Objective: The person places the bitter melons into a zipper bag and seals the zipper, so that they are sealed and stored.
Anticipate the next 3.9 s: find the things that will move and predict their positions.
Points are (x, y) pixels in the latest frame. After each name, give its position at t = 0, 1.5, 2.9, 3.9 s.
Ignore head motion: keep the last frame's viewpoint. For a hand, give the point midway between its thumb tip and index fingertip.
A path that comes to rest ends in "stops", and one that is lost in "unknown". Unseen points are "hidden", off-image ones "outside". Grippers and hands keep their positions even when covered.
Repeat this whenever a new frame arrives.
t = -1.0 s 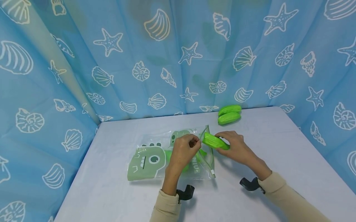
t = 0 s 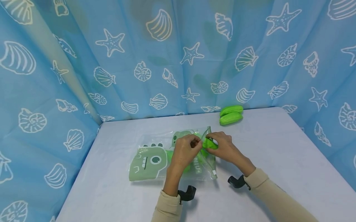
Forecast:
green bitter melon: (231, 119) (231, 119) (235, 130) (231, 150)
right hand: (208, 142) (233, 121) (239, 131) (236, 150)

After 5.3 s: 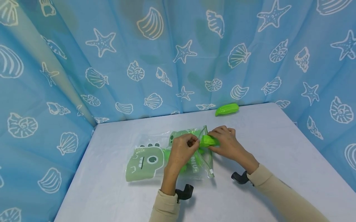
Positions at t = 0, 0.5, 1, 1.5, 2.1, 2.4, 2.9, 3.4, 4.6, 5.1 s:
green bitter melon: (227, 110) (227, 110) (227, 110) (227, 110) (227, 110) (226, 110) (225, 107) (227, 110) (221, 142) (212, 142)
right hand: (209, 140) (205, 139) (203, 139) (213, 132) (225, 119) (226, 111) (228, 106) (230, 111) (223, 141) (213, 142)

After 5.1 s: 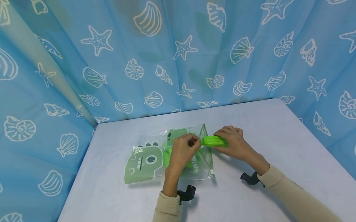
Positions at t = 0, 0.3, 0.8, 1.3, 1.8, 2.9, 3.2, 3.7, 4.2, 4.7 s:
clear zipper bag with green dinosaur print: (169, 155) (169, 155) (169, 156) (168, 156) (167, 157) (184, 162) (197, 158) (205, 150) (207, 141) (201, 137)
green bitter melon: (215, 142) (209, 142) (206, 142) (203, 143) (202, 148) (213, 164) (209, 164) (207, 156) (206, 147) (198, 141)
left hand: (202, 140) (202, 140) (202, 139) (201, 139) (200, 140) (192, 137) (187, 136) (182, 150) (171, 137) (157, 128)
right hand: (215, 141) (209, 141) (204, 139) (201, 139) (206, 136) (218, 134) (227, 132) (249, 119) (258, 113) (262, 111)

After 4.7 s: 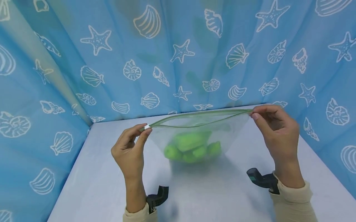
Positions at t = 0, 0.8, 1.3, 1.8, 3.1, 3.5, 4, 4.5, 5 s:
green bitter melon: (192, 141) (195, 149) stops
right hand: (255, 114) (165, 124) (163, 125) (171, 124) (192, 123) (196, 124) (204, 124) (208, 125) (214, 126)

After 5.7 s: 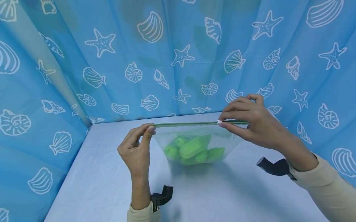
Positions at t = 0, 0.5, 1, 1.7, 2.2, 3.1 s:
clear zipper bag with green dinosaur print: (197, 142) (198, 143) (198, 143) (196, 143) (193, 143) (194, 134)
left hand: (155, 125) (156, 126) (155, 126) (152, 126) (150, 125) (158, 112)
right hand: (221, 125) (227, 127) (233, 127) (236, 127) (242, 128) (236, 108)

